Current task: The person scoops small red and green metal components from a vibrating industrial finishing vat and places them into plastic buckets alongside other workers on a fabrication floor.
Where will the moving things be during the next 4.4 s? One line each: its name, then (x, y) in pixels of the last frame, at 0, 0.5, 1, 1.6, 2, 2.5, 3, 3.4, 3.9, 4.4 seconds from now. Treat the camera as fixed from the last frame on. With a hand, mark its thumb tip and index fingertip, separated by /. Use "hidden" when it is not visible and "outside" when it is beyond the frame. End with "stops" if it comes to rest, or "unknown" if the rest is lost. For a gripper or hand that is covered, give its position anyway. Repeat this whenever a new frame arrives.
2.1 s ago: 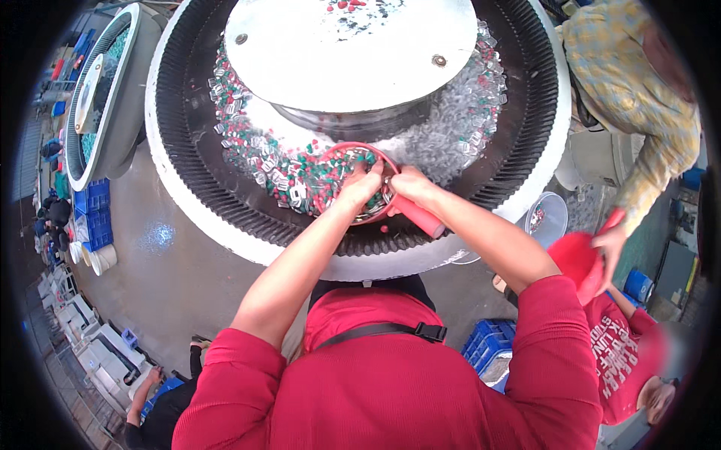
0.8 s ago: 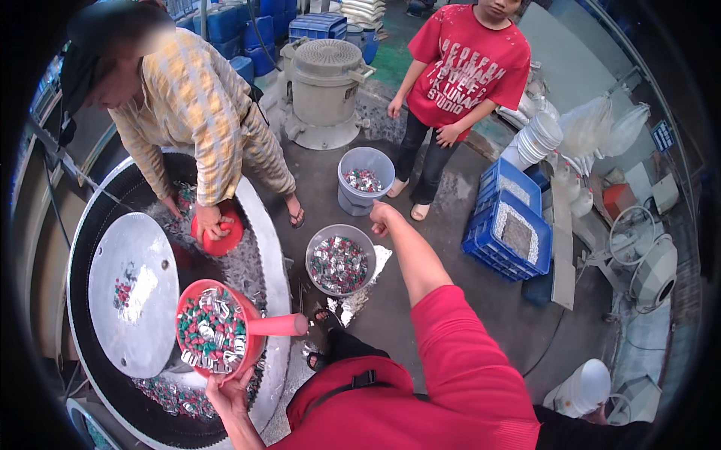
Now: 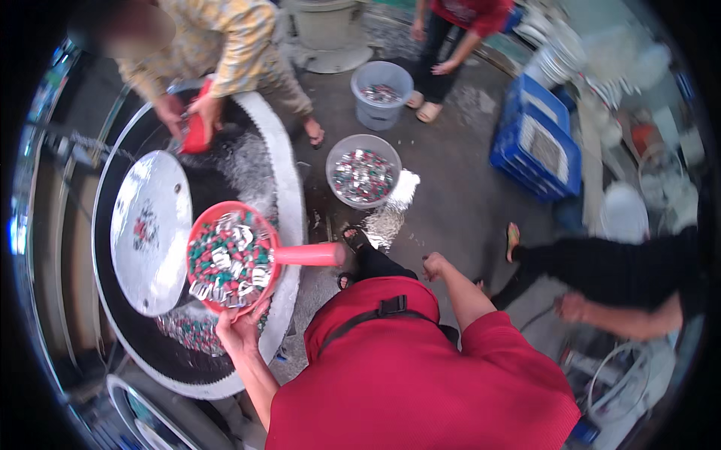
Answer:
red plastic scoop with handle: (234, 258) (236, 262) (236, 258) (208, 265) (212, 261) (213, 264) (298, 195) (390, 165) (384, 179) (364, 166)
left hand: (231, 313)/(229, 287) (226, 311)/(225, 284) (226, 314)/(228, 297) (213, 327)/(210, 301) (215, 330)/(205, 292) (211, 332)/(203, 295) (273, 271)/(274, 232) (373, 202)/(363, 180) (376, 197)/(357, 194) (370, 141)/(368, 150)
right hand: (425, 264)/(420, 254) (462, 259)/(467, 244) (500, 179)/(495, 180) (437, 233)/(428, 225) (440, 252)/(432, 244) (445, 278)/(437, 270) (459, 248)/(450, 241) (446, 171)/(438, 178) (409, 173)/(409, 170) (383, 178)/(385, 183)

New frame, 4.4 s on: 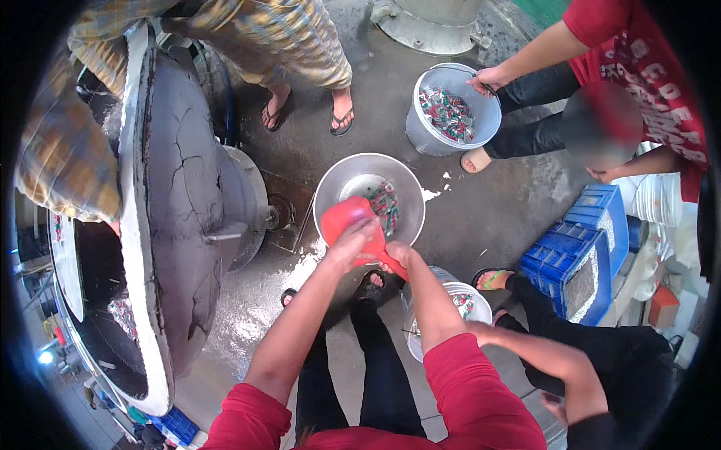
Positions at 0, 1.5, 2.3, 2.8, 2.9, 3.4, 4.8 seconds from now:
red plastic scoop with handle: (354, 231) (115, 334) (153, 129) (169, 194) (165, 220) (168, 308) (106, 342)
left hand: (373, 219)/(369, 219) (56, 362)/(51, 350) (121, 275)/(110, 265) (139, 296)/(137, 293) (142, 298)/(141, 297) (171, 301)/(175, 300) (84, 340)/(100, 325)
right hand: (376, 247)/(374, 257) (120, 369)/(81, 301) (167, 137)/(139, 125) (176, 206)/(157, 172) (172, 228)/(152, 189) (169, 312)/(161, 265) (108, 330)/(103, 309)

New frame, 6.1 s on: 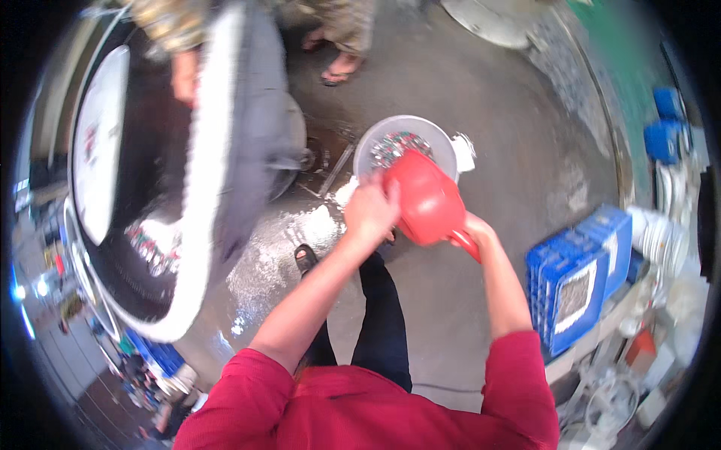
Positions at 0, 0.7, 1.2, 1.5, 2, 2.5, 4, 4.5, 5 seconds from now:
red plastic scoop with handle: (424, 199) (376, 77) (482, 120) (481, 140) (470, 27) (433, 115) (286, 265) (586, 312) (503, 197)
left hand: (392, 182)/(380, 172) (96, 249)/(100, 248) (136, 116)/(133, 103) (142, 136)/(140, 129) (144, 181)/(142, 174) (180, 195)/(178, 192) (148, 287)/(183, 257) (549, 335)/(571, 292) (489, 173)/(480, 193)

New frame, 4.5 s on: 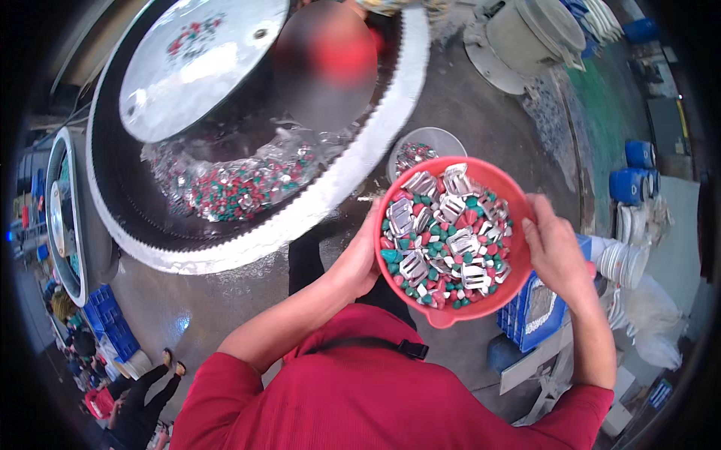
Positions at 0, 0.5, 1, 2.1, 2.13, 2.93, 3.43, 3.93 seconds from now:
red plastic scoop with handle: (453, 240) (431, 204) (470, 221) (331, 160) (335, 168) (229, 43) (196, 36) (196, 36)
left hand: (376, 194)/(414, 200) (412, 178)/(408, 196) (444, 200)/(440, 203) (248, 25)/outside (256, 23)/outside (104, 111)/(105, 108) (105, 118)/(99, 101) (103, 120)/(99, 102)
right hand: (527, 221)/(527, 200) (454, 217)/(452, 220) (496, 224)/(489, 221) (327, 189)/(356, 168) (334, 200)/(362, 179) (224, 18)/outside (171, 69)/(174, 60) (173, 69)/(179, 61)

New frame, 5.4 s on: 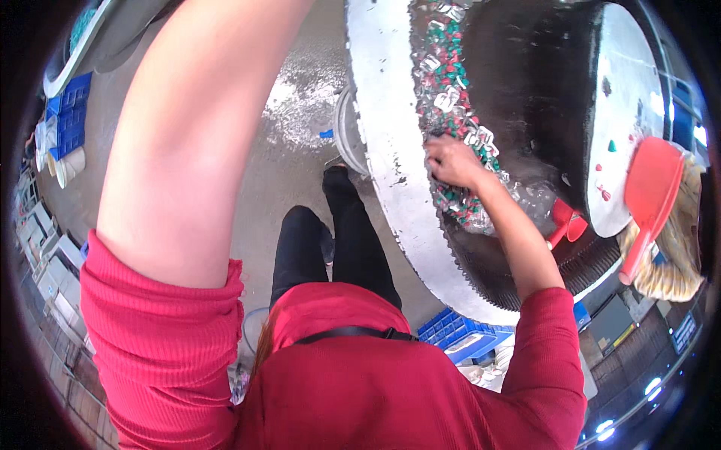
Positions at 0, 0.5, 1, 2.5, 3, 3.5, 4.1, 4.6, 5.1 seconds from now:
red plastic scoop with handle: (653, 189) (653, 189) (653, 189) (573, 247) (532, 238) (513, 230) (525, 226) (539, 236) (539, 236)
bunch of metal parts and red and green pellets: hidden hidden (466, 176) (466, 176) (469, 185) (469, 185) (488, 205) (466, 187) (452, 190)
right hand: (425, 160)/(423, 155) (426, 145)/(423, 140) (640, 284)/(625, 276) (567, 262)/(589, 246) (525, 249)/(555, 232) (508, 240)/(532, 224) (549, 229)/(549, 210) (477, 175)/(488, 167) (475, 187)/(476, 186)

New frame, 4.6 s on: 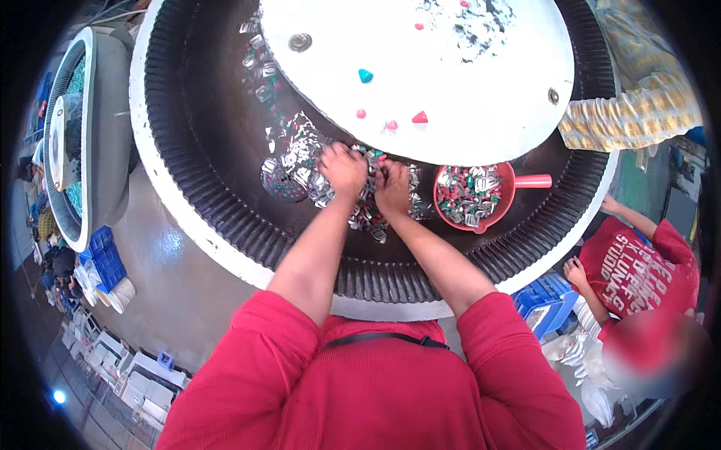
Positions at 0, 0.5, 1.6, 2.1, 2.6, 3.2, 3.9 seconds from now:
bunch of metal parts and red and green pellets: (370, 191) (368, 199) (475, 185) (480, 192) stops
left hand: (352, 152)/(339, 148) (337, 163)/(327, 161) (445, 178)/(444, 164) (328, 148)/(306, 151) (364, 181)/(355, 179) (391, 193)/(396, 194) (326, 149)/(325, 145)
right hand: (380, 174)/(388, 160) (395, 182)/(402, 180) (499, 177)/(504, 161) (402, 178)/(419, 167) (390, 186)/(402, 183) (409, 192)/(400, 200) (409, 189)/(413, 172)

